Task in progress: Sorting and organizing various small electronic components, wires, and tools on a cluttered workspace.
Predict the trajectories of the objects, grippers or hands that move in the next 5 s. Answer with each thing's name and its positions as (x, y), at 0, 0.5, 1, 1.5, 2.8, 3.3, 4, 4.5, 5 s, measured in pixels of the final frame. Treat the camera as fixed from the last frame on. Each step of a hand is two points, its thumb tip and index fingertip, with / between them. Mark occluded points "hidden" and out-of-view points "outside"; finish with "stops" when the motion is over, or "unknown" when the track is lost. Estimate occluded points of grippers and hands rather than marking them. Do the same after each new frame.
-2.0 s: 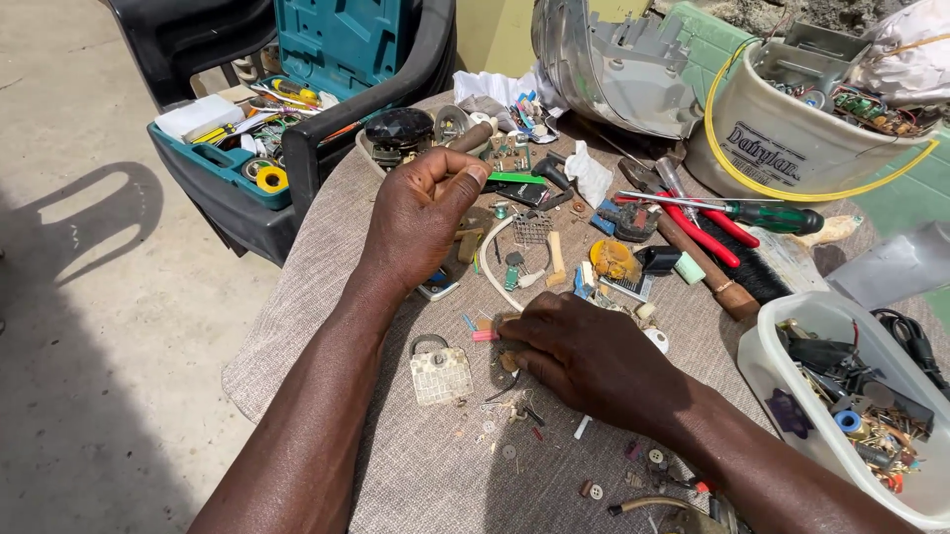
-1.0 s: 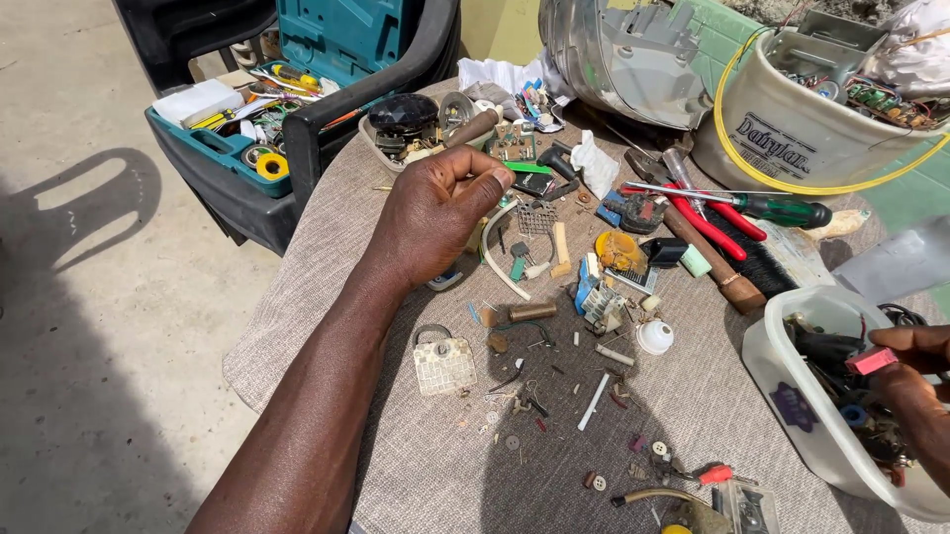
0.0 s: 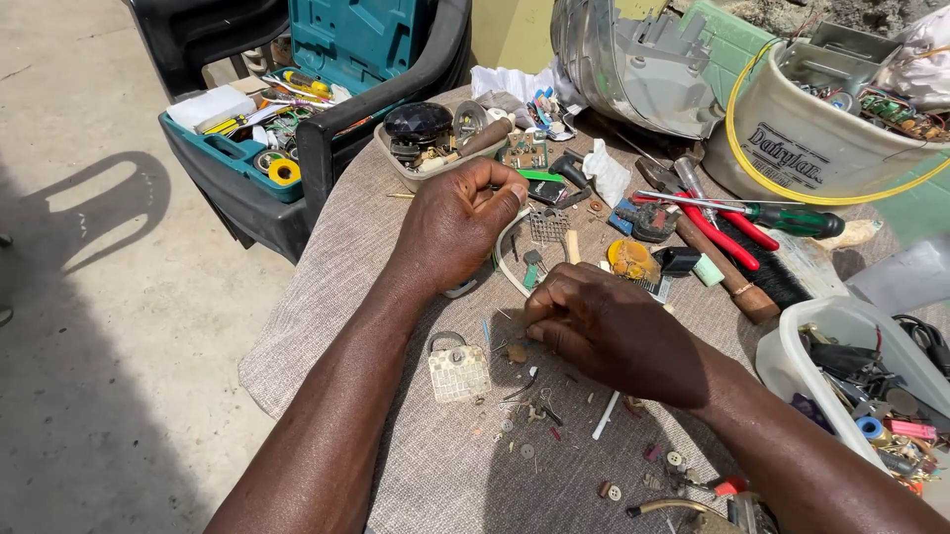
right hand: (528, 328)/(535, 323) (897, 412)/(893, 389) (497, 353)/(499, 362) (512, 351)/(515, 348) (608, 344)/(591, 348) (556, 350)/(543, 343) (550, 356)/(557, 361) (617, 350)/(590, 335) (564, 357)/(549, 351)

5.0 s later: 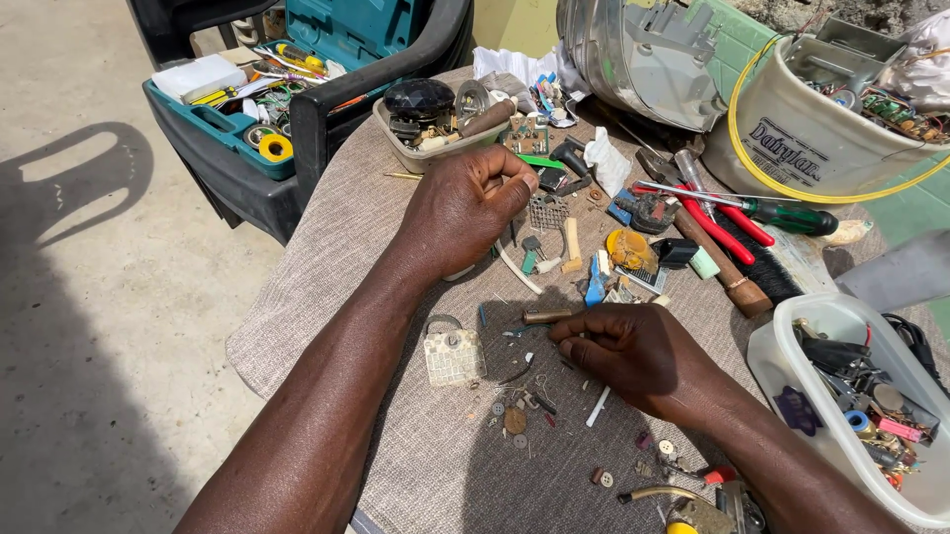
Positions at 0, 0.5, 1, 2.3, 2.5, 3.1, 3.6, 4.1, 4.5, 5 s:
silver phone number keypad: hidden hidden hidden hidden (620, 309) (620, 309) (620, 314) (660, 451) (664, 463) (664, 463)
left hand: (526, 179)/(537, 184) (526, 178)/(536, 185) (522, 177)/(531, 180) (519, 176)/(532, 179) (520, 176)/(523, 186) (522, 183)/(528, 191) (519, 183)/(530, 187) (522, 188)/(526, 199) stops
right hand: (561, 344)/(545, 338) (582, 319)/(559, 323) (496, 288)/(499, 305) (516, 297)/(521, 316) (704, 316)/(720, 343) (893, 374)/(875, 372) (638, 331)/(624, 273) (653, 489)/(655, 448) (643, 353)/(617, 339) (657, 385)/(659, 379)

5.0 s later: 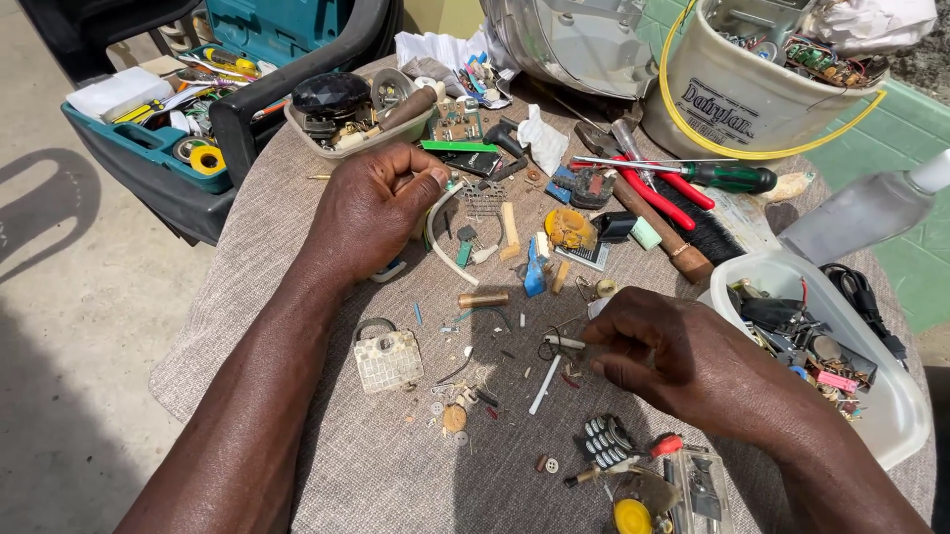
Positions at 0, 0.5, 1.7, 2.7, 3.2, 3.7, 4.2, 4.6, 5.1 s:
square phone keyboard pad: (387, 360) (387, 360) (387, 360) (387, 360) (387, 360) (387, 360) (386, 350) (611, 461) (591, 498)
dark metal ring: (374, 332) (374, 332) (374, 332) (374, 332) (374, 332) (374, 332) (374, 332) (374, 332) (394, 328)
left hand: (436, 178)/(442, 186) (438, 178)/(445, 187) (431, 170)/(439, 183) (435, 169)/(445, 177) (439, 170)/(451, 176) (440, 166)/(451, 173) (435, 163)/(443, 173) (437, 164)/(449, 174) (434, 164)/(447, 166)
right hand: (594, 362)/(597, 355) (592, 356)/(589, 358) (463, 408)/(466, 402) (474, 379)/(465, 374) unknown

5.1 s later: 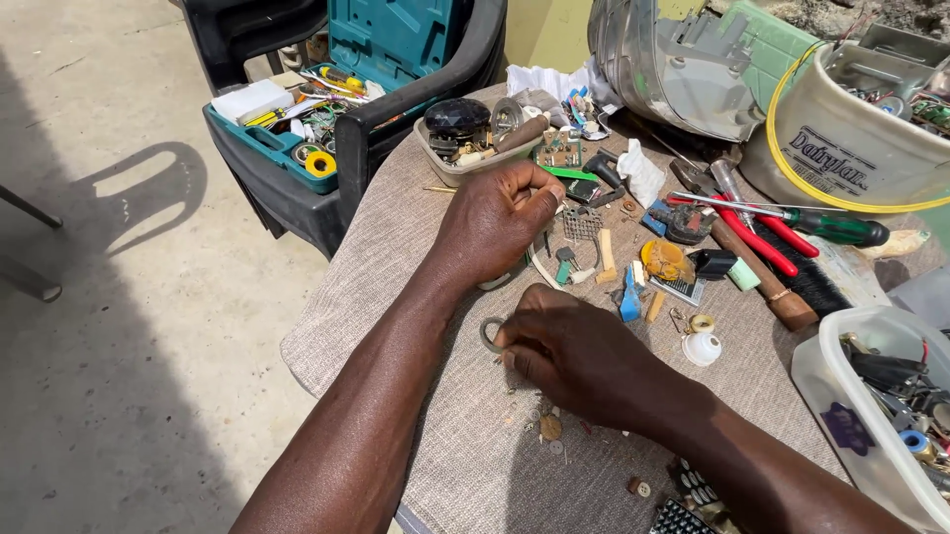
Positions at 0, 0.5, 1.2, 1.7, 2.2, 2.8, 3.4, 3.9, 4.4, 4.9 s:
dark metal ring: (494, 334) hidden hidden hidden outside stops
thin white plastic stick: (631, 407) (631, 407) (631, 407) (631, 407) (631, 407) (631, 407) (631, 407) (631, 407) (640, 462) (649, 479)
short off-white tube: (651, 367) (651, 367) (651, 367) (651, 367) (651, 367) (651, 367) (651, 367) (639, 365) (665, 405) (695, 450)
left hand: (552, 188)/(563, 191) (561, 190)/(574, 194) (552, 187)/(557, 194) (553, 188)/(560, 194) (554, 191)/(559, 202) stops
right hand: (507, 350)/(510, 354) (772, 385)/(783, 374) (502, 391)/(497, 388) (507, 358)/(505, 360) (672, 460)/(668, 477) outside (920, 444)/(925, 424) (650, 364)/(618, 353) (706, 439)/(664, 448) (591, 342)/(557, 340)

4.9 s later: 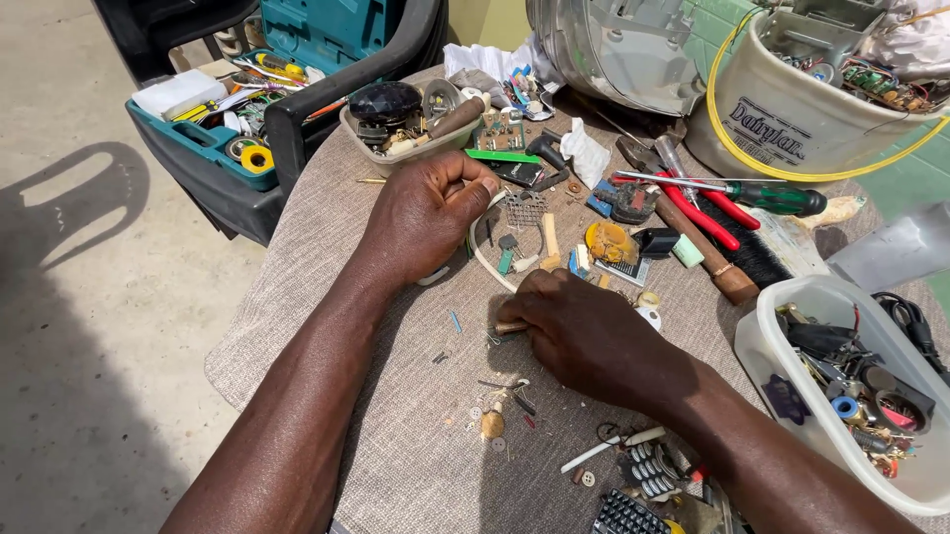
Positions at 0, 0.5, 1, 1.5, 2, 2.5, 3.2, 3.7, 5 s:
brass cylinder: (511, 325) (618, 477) stops
white round plastic cap: (647, 317) (647, 317) (647, 317) (647, 317) (633, 353) (622, 359) (633, 499) stops
short black rod: hidden hidden hidden hidden hidden (510, 370) (584, 432) stops
small beige ring: (649, 298) (649, 298) (649, 298) (649, 298) (649, 298) (649, 298) (649, 298) (638, 310) (622, 380)
left hand: (490, 187)/(493, 195) (494, 188)/(496, 199) (490, 188)/(494, 198) (511, 238)/(514, 245) (546, 277)/(555, 278) (559, 319)/(585, 330) (567, 330)/(603, 351) (576, 301)/(592, 295) (604, 288)/(601, 303)
right hand: (536, 334)/(503, 334) (561, 377)/(533, 362) (596, 385)/(593, 378) (870, 365)/(868, 337) (635, 366)/(623, 339) (643, 361)/(611, 347) (655, 388)/(649, 393) (644, 316)/(638, 304) (695, 369)/(671, 350)

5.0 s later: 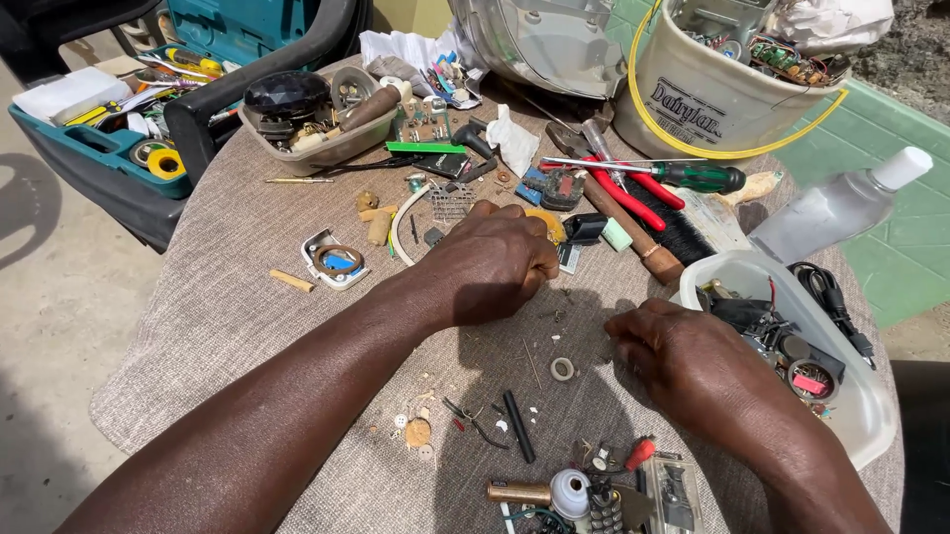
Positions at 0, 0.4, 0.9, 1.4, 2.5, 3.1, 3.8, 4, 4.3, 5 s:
small beige ring: (561, 368) (561, 368) (561, 368) (565, 370) (544, 439) stops
blue plastic piece: (508, 276) (508, 276) (508, 276) (508, 276) (505, 285) (485, 290) (498, 347) stops
small wooden peg: (533, 281) (533, 281) (533, 281) (533, 281) (533, 281) hidden hidden hidden (585, 325) hidden
left hand: (537, 276)/(536, 292) (543, 288)/(562, 294) (553, 292)/(566, 301) (532, 253)/(554, 249) (495, 269)/(514, 266) (481, 290)/(489, 293) (536, 263)/(518, 277) (528, 260)/(510, 276) (585, 305)/(590, 299) (541, 256)/(556, 207)
right hand: (630, 352)/(608, 334) (650, 341)/(650, 354) (589, 360)/(583, 347) (572, 379)/(550, 367) (705, 285)/(699, 251) (533, 294)/(532, 293) (568, 289)/(571, 293) (575, 281)/(573, 294) (588, 266)/(571, 293) (749, 264)/(730, 284)

